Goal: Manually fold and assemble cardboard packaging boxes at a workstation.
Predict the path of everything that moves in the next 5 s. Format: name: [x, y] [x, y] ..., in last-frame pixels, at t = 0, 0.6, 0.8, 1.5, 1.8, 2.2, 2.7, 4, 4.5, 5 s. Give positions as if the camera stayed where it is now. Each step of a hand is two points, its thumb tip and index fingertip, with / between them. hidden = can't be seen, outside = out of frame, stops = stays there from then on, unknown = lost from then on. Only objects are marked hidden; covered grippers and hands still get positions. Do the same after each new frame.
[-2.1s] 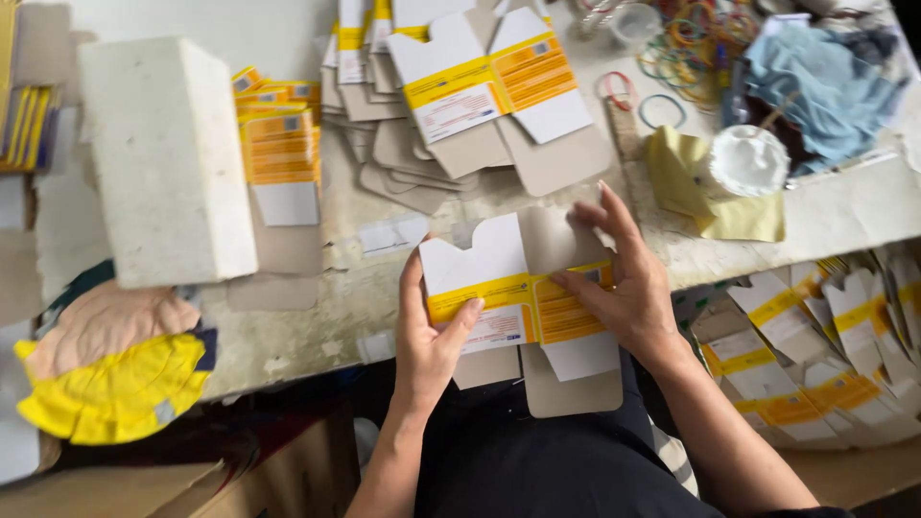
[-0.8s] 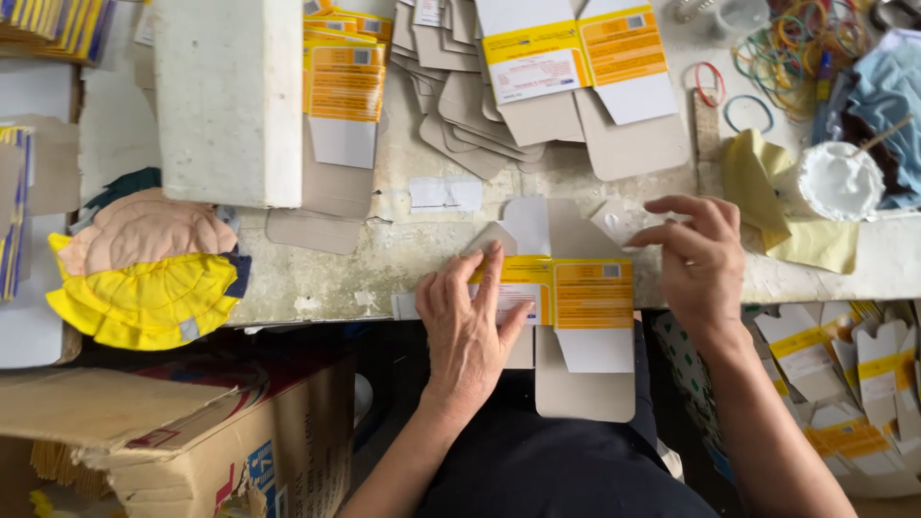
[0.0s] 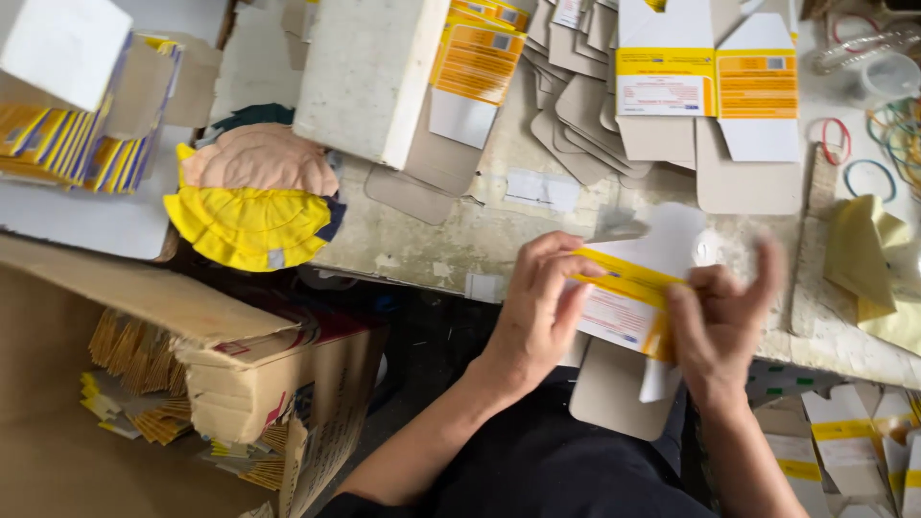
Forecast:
yellow and white cardboard carton: [640, 314] [629, 326] [632, 346] [592, 309] [579, 292] [544, 145] [446, 92] [457, 99] stops
yellow and white cardboard carton: [711, 89] [711, 89] [711, 89] [711, 89] [711, 89] [711, 89] [711, 89] [623, 301] [620, 294] [609, 305]
white rectangular block: [371, 65] [371, 65] [371, 65] [371, 65] [371, 65] [371, 65] [378, 25] [378, 38] stops
left hand: [586, 289]/[587, 266] [585, 293]/[583, 289] [596, 298]/[595, 293] [557, 255]/[553, 225] [529, 239]/[527, 205] [438, 83]/outside [416, 91]/outside [579, 259]/[584, 226] [596, 264]/[589, 197] [604, 300]/[584, 229]
right hand: [665, 292]/[736, 237] [764, 273]/[827, 242] [732, 281]/[792, 223] [637, 217]/[654, 163] [660, 197]/[670, 156] [612, 85]/outside [494, 27]/outside [666, 309]/[729, 231] [679, 294]/[774, 219] [751, 275]/[711, 252]

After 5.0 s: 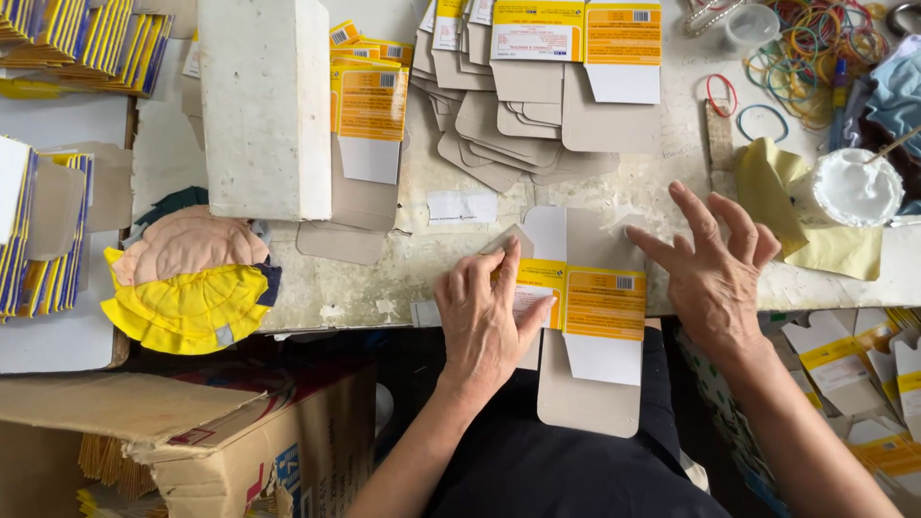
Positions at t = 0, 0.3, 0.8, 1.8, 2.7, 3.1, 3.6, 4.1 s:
yellow and white cardboard carton: [564, 305] [574, 308] [574, 303] [553, 314] [566, 338] [541, 330] [469, 327] [424, 158]
left hand: [551, 304]/[512, 242] [559, 307]/[520, 244] [558, 301]/[513, 250] [531, 303]/[497, 281] [523, 307]/[527, 305] [512, 294]/[500, 279] [424, 280]/[413, 236] [315, 167]/[194, 96]
right hand: [681, 249]/[638, 236] [686, 247]/[645, 247] [837, 223]/[811, 186] [587, 282]/[581, 237] [644, 252]/[700, 194] [558, 251]/[548, 188] [542, 261]/[552, 175] [466, 64]/outside

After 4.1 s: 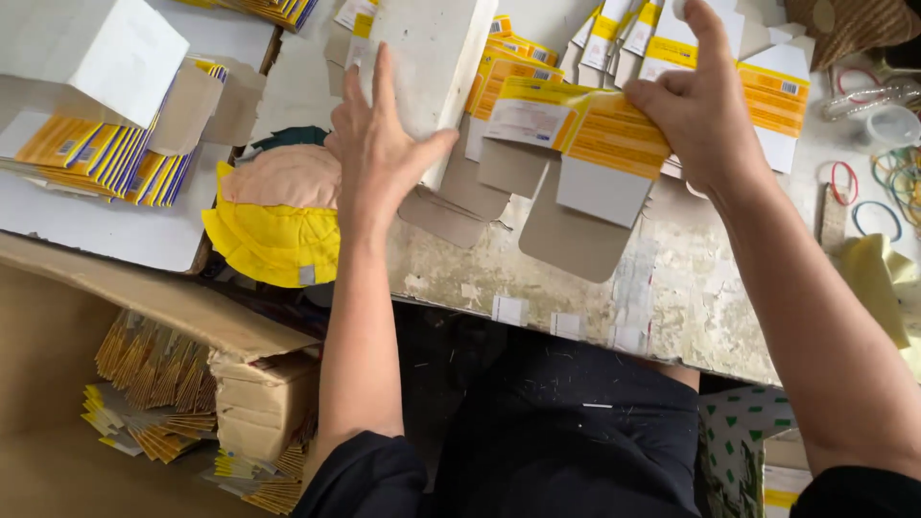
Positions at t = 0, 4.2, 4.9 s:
yellow and white cardboard carton: [571, 158] [498, 135] [498, 135]
yellow and white cardboard carton: [748, 94] [708, 224] [675, 302]
left hand: [450, 139]/[373, 42] outside [627, 275]/[628, 258]
right hand: [633, 83]/[683, 12] [694, 279]/[821, 213] [717, 373]/[823, 319]

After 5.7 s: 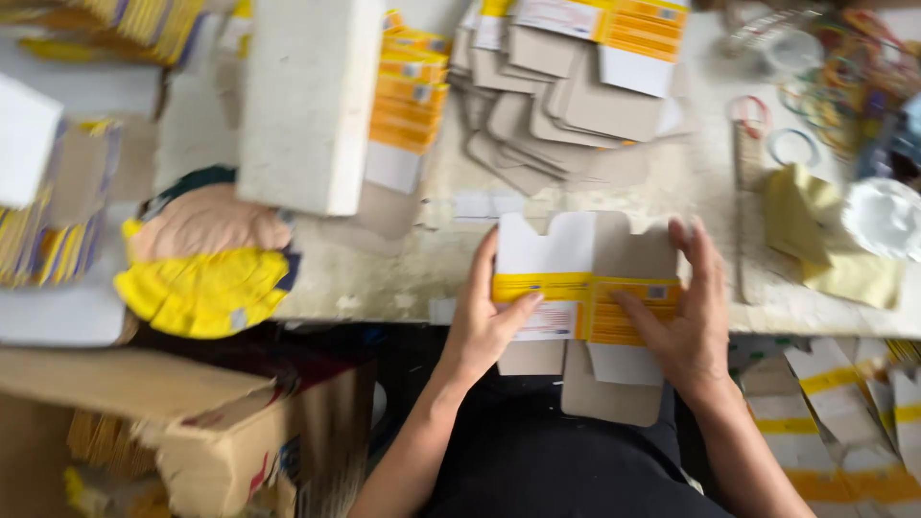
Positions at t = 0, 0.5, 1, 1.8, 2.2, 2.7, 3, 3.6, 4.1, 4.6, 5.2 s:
yellow and white cardboard carton: [587, 309] [581, 296] [579, 309] [588, 318] [586, 308] [589, 317] [590, 345] [543, 305] [494, 143] [407, 130] [406, 132]
yellow and white cardboard carton: [604, 32] [604, 32] [604, 32] [604, 32] [604, 32] [604, 32] [604, 32] [604, 32] [604, 32] [604, 32] [594, 142]
white rectangular block: [308, 98] [308, 98] [308, 98] [308, 98] [308, 98] [308, 98] [308, 98] [308, 98] [308, 98] [323, 82] [308, 98]
left hand: [540, 296]/[512, 231] [536, 280]/[525, 223] [571, 322]/[526, 254] [575, 328]/[533, 283] [530, 300]/[528, 294] [544, 301]/[542, 288] [535, 302]/[539, 298] [508, 266]/[494, 208] [369, 104]/[262, 34] [368, 124]/[283, 37] [467, 193]/[418, 139]
right hand: [627, 290]/[711, 223] outside/[884, 230] [688, 264]/[658, 246] [587, 267]/[548, 250] [627, 272]/[714, 212] [672, 283]/[711, 239] [664, 262]/[728, 197] [601, 218]/[618, 161] [537, 82]/outside [414, 66]/outside [628, 186]/[739, 83]

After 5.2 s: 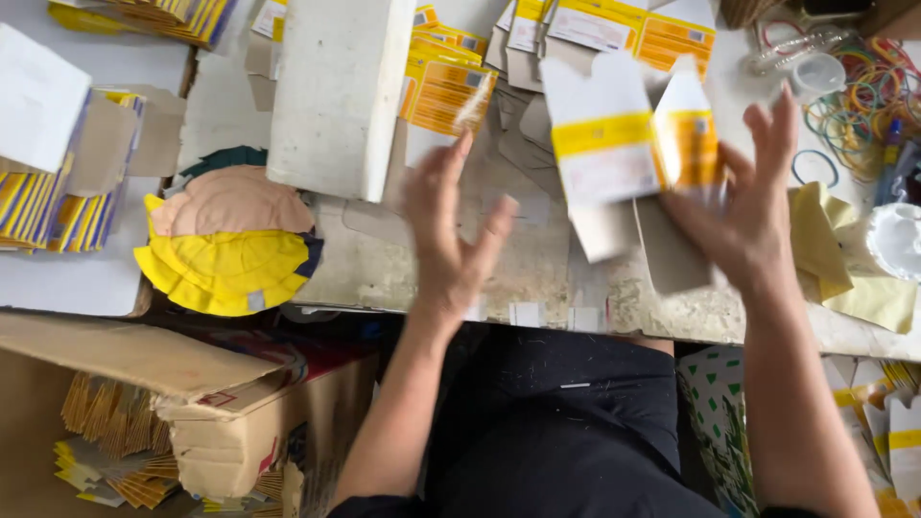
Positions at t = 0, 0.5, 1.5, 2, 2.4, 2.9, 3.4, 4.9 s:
yellow and white cardboard carton: [640, 155] [641, 310] [625, 312] [621, 309] [622, 312] [626, 313] [622, 326] [574, 317]
left hand: [508, 199]/[464, 140] [566, 262]/[568, 297] [567, 295]/[566, 251] [594, 313]/[565, 253] [593, 314]/[562, 265] [569, 294]/[558, 272] [588, 299]/[591, 274] [500, 259]/[508, 221]
right hand: [666, 201]/[794, 104] [676, 359]/[726, 231] outside/[910, 276] [719, 264]/[687, 259] [648, 262]/[618, 244] [638, 293]/[669, 235] [661, 289]/[696, 239] [653, 241]/[682, 186]

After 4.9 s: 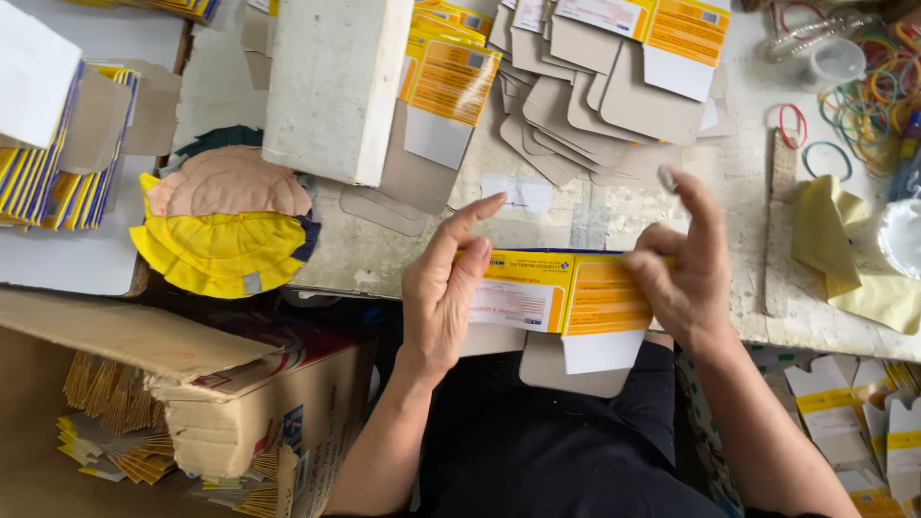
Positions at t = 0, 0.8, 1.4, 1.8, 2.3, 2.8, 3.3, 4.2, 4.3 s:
yellow and white cardboard carton: [564, 309] [425, 79] [433, 115] stops
yellow and white cardboard carton: [645, 32] [645, 32] [671, 47] [610, 238] [624, 297] [660, 306] [609, 296] [600, 301] [597, 300]
white rectangular block: [335, 79] [323, 58] [340, 59] [337, 79] stops
left hand: [489, 247]/[498, 207] [341, 96]/outside [399, 104]/[307, 26] [561, 209]/[556, 165] [571, 250]/[579, 221] [602, 277]/[588, 192] [584, 301]/[556, 238] [587, 300]/[546, 262] [583, 300]/[544, 260]
right hand: [650, 232]/[683, 173] outside [695, 101]/[783, 9] [667, 306]/[781, 173] [660, 285]/[724, 223] [706, 286]/[784, 207] [825, 247]/[815, 226] [604, 264]/[556, 232] [629, 268]/[583, 242]

